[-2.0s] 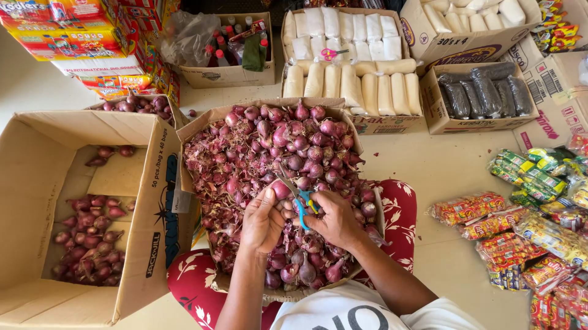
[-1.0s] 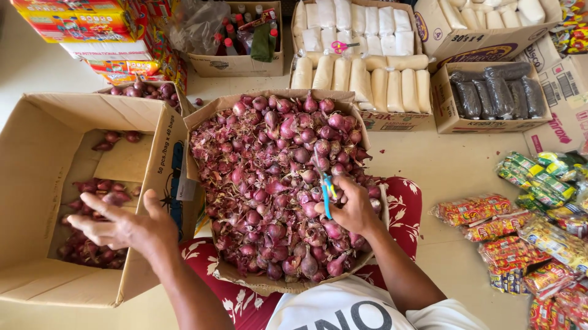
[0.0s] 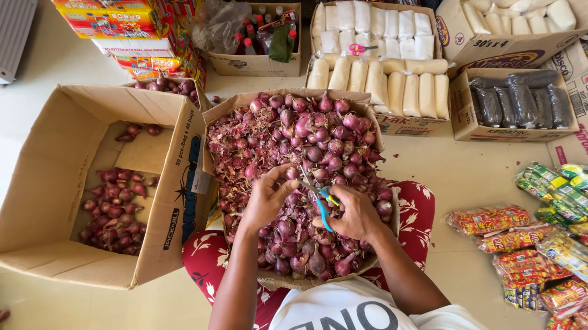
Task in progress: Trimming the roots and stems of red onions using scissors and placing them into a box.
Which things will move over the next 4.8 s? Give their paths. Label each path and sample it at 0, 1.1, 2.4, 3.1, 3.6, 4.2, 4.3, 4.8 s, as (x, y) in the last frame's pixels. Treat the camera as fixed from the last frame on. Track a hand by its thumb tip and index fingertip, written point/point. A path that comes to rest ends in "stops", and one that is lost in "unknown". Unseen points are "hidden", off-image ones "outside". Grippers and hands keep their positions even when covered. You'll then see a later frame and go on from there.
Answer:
blue-handled scissors: (318, 193) (331, 182) (313, 184) (308, 190) (313, 190) stops
left hand: (297, 184)/(296, 170) (250, 172)/(252, 164) (277, 162)/(285, 166) (270, 163)/(281, 177) (276, 164)/(288, 178) (279, 173)/(291, 172) (282, 175)/(291, 175) (281, 178)/(280, 176)
right hand: (316, 214)/(324, 198) (330, 203)/(335, 189) (310, 203)/(323, 189) (314, 212)/(319, 190) (314, 201)/(326, 194) (313, 203)/(323, 189) (313, 200)/(324, 189) (315, 200)/(325, 195)

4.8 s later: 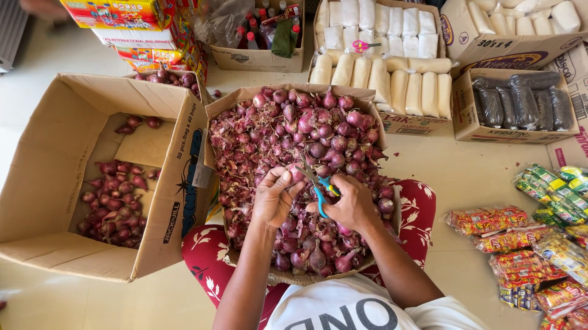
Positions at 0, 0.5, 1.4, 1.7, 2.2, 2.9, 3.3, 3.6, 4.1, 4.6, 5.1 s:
blue-handled scissors: (318, 183) (326, 177) (324, 181) (309, 191) (314, 190) (318, 185) (339, 174) (341, 174) (340, 179) (335, 179) (323, 182)
red onion: (295, 173) (236, 168) hidden hidden hidden hidden hidden hidden hidden hidden hidden
red onion: hidden hidden (272, 182) (276, 179) (288, 181) (298, 178) (133, 182) hidden hidden hidden hidden
left hand: (284, 174)/(283, 172) (242, 173)/(234, 177) (278, 183)/(275, 177) (263, 173)/(277, 177) (277, 171)/(287, 177) (289, 181)/(289, 177) (163, 168)/(127, 174) (293, 167)/(290, 163) (302, 171)/(298, 151) (311, 168)/(302, 151) (306, 177)/(299, 156)
right hand: (319, 197)/(329, 192) (328, 190)/(329, 188) (325, 194)/(327, 188) (313, 209)/(317, 192) (315, 198)/(325, 193) (318, 198)/(328, 195) (331, 190)/(339, 185) (331, 191)/(341, 186) (338, 195)/(342, 190) (333, 199)/(341, 188) (319, 200)/(332, 187)

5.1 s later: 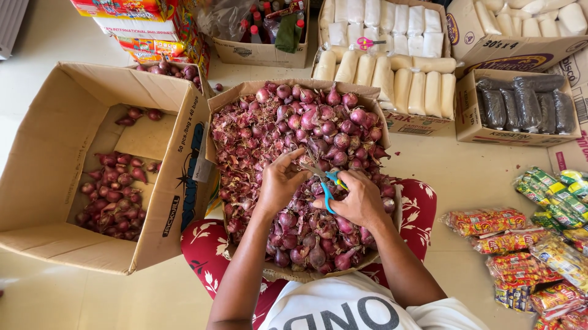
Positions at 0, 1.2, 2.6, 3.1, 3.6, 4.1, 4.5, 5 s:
blue-handled scissors: (324, 179) (324, 186) (334, 183) (343, 174) (343, 177) (344, 180) (330, 181) (324, 179)
small red onion with dry skin: (304, 162) (303, 181) hidden hidden hidden hidden hidden hidden
red onion: hidden hidden hidden hidden hidden (283, 157) (289, 159) (300, 161)
left hand: (308, 174)/(301, 152) (295, 185)/(303, 171) (282, 183)/(273, 177) (206, 154)/(163, 138) (286, 166)/(274, 165) (285, 163)/(285, 156) (276, 155)/(290, 152) (287, 163)/(297, 156)
right hand: (321, 197)/(334, 184) (319, 207)/(333, 193) (333, 195)/(339, 195) (340, 190)/(346, 179) (342, 194)/(348, 184) (338, 196)/(347, 181) (328, 198)/(336, 180) (321, 193)/(331, 178)

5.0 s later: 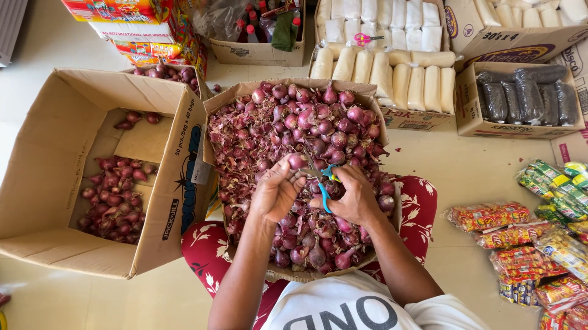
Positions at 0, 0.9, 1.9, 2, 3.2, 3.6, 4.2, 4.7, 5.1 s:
blue-handled scissors: (322, 178) (339, 170) (325, 186) (325, 186) (324, 183) (321, 184) (323, 182) (357, 170) (361, 171)
small red onion with dry skin: hidden (281, 167) (303, 173) (304, 175) (303, 172) (298, 173) (297, 173) hidden hidden
left hand: (284, 163)/(294, 155) (274, 171)/(278, 167) (307, 185)/(310, 176) (307, 183)/(310, 173) (299, 177)/(307, 168) (301, 182)/(299, 165) (301, 184)/(294, 170) (252, 155)/(243, 150) (309, 150)/(310, 150)
right hand: (319, 193)/(328, 176) (332, 186)/(338, 180) (320, 206)/(333, 192) (324, 204)/(335, 193) (319, 198)/(330, 198) (319, 203)/(333, 195) (324, 196)/(334, 194) (340, 184)/(351, 175) (343, 187)/(354, 174)

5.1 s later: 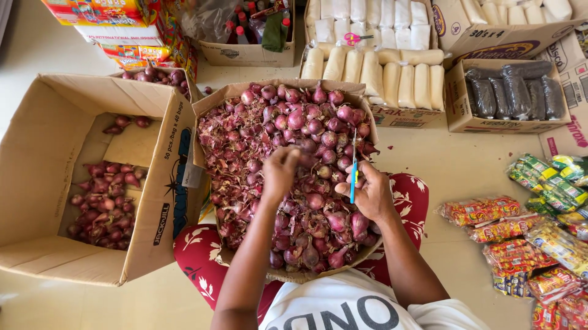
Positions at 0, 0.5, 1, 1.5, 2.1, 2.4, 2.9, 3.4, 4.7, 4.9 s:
blue-handled scissors: (354, 171) (324, 177) (320, 182) (318, 182) (308, 190) (320, 176) (319, 188) (314, 185) (316, 183) (313, 187)
red onion: (301, 158) (285, 165) (275, 172) (277, 171) (277, 170) (286, 176) (293, 177) (293, 178) (277, 164) (277, 162)
left hand: (301, 151)/(302, 150) (280, 162)/(278, 161) (272, 162)/(271, 157) (268, 162)/(275, 162) (264, 161)/(269, 164) (285, 166)/(284, 167) (289, 168)/(288, 172) (283, 168)/(286, 165) (264, 166)/(268, 153) (265, 166)/(269, 154)
right hand: (335, 187)/(347, 174) (315, 197)/(326, 179) (315, 198)/(323, 188) (317, 200)/(324, 188) (313, 212)/(324, 202) (315, 189)/(321, 184) (308, 195)/(311, 184) (299, 189)/(305, 179) (310, 208)/(319, 183) (313, 210)/(322, 190)

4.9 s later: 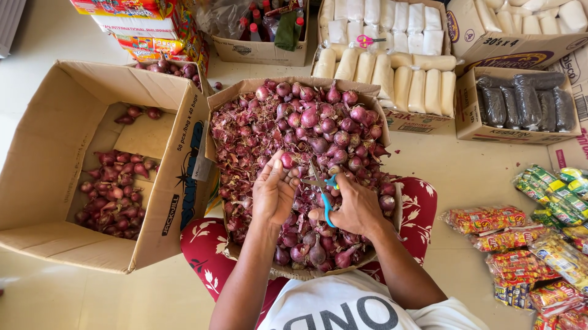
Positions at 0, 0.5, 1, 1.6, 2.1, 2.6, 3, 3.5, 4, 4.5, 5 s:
blue-handled scissors: (322, 185) (320, 182) (317, 183) (318, 180) (318, 184) (324, 181) (321, 181) (331, 177) (333, 184) (333, 180) (340, 180)
red onion: (288, 159) (298, 166) (290, 165) (296, 169) (295, 172) (296, 169) (300, 172) (180, 166) hidden hidden hidden
left hand: (276, 163)/(280, 151) (288, 170)/(291, 156) (279, 170)/(282, 157) (290, 176)/(287, 160) (283, 172)/(293, 159) (286, 175)/(289, 157) (296, 181)/(292, 163) (186, 168)/(186, 165) (277, 120)/(279, 109) (289, 126)/(286, 111) (294, 117)/(292, 113)
right hand: (322, 209)/(332, 189) (323, 198)/(329, 192) (324, 202)/(330, 193) (323, 196)/(327, 190) (322, 203)/(331, 194) (327, 195)/(328, 189) (325, 196)/(331, 186) (332, 191)/(334, 185) (331, 205)/(337, 193) (334, 200)/(337, 189) (338, 200)/(342, 187)

